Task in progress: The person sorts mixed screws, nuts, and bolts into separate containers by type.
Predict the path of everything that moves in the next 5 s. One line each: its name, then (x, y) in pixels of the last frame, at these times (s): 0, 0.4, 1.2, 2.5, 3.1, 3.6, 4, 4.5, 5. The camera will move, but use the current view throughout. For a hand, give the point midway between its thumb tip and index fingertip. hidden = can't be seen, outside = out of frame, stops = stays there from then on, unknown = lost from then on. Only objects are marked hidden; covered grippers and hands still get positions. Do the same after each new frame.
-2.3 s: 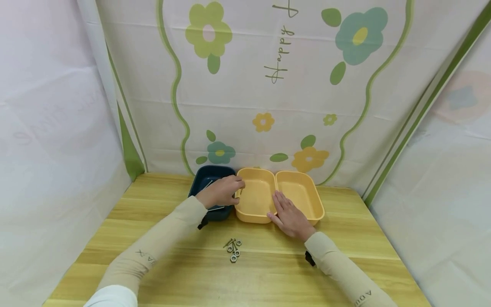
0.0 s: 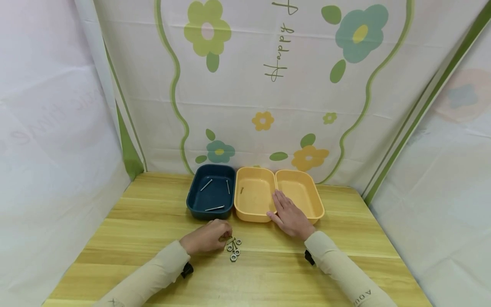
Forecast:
small dark screw: (228, 241) (229, 240) (232, 229) (245, 195) (250, 192) hidden hidden hidden (241, 193)
left hand: (227, 243) (227, 242) (228, 232) (241, 198) (247, 195) (249, 193) (247, 198) (239, 208) (234, 225)

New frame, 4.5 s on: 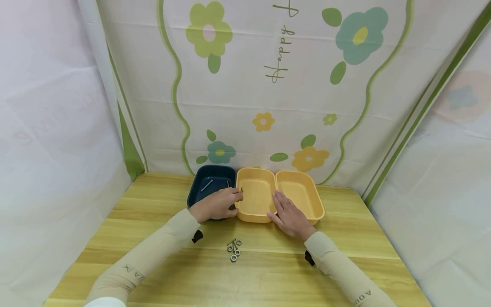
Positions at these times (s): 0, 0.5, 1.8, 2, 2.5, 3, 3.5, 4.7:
small dark screw: (231, 243) (231, 243) (232, 242) (232, 241) (232, 240) (236, 234) (241, 221) (250, 196)
left hand: (240, 208) (234, 225) (231, 243) (231, 243) (231, 243) (235, 238) (237, 226) (247, 200)

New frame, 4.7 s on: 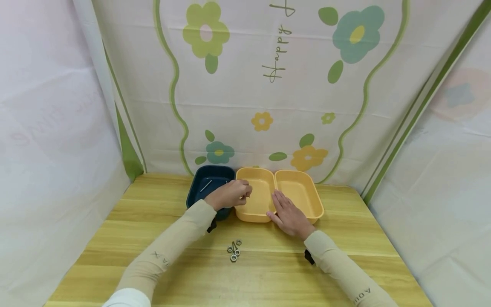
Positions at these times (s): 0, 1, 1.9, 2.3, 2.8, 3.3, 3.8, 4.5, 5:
small dark screw: (235, 245) (235, 245) (235, 245) (235, 245) (235, 245) (236, 245) (237, 244) (237, 237) (239, 221)
left hand: (246, 200) (245, 196) (238, 232) (236, 244) (236, 249) (237, 248) (237, 248) (235, 241) (235, 224)

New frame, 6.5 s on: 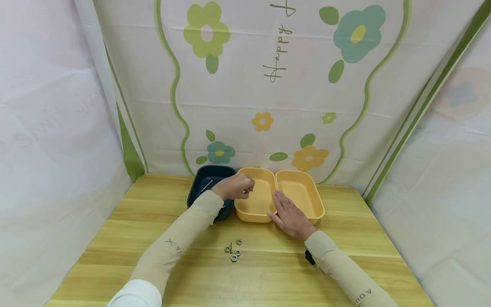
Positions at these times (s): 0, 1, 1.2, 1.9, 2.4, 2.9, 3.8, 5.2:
left hand: (248, 193) (250, 194) (247, 195) (241, 217) (234, 236) (232, 247) (231, 250) (228, 244)

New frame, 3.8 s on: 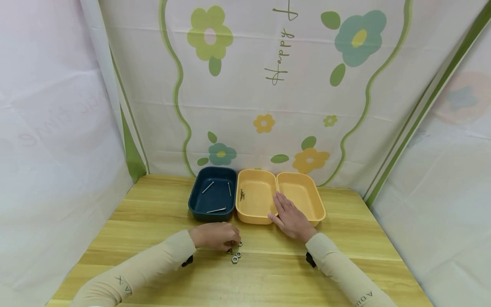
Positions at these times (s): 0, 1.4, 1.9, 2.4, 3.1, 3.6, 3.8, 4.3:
small dark screw: (232, 248) (234, 243) (237, 228) (241, 207) (250, 190) (250, 184) (251, 185) (249, 194)
left hand: (232, 251) (229, 245) (230, 229) (234, 210) (245, 193) (246, 187) stops

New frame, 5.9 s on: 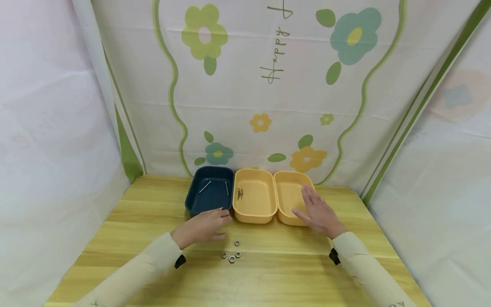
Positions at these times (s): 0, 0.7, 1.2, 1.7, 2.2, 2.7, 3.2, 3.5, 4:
silver hex nut: (223, 255) (223, 255) (223, 255) (223, 255) (225, 255) (231, 247) (242, 229) (248, 218) (259, 203)
left hand: (228, 231) (223, 257) (223, 260) (222, 261) (223, 261) (230, 252) (241, 235) (249, 223) (259, 207)
right hand: (300, 201) (313, 207) (313, 208) unknown

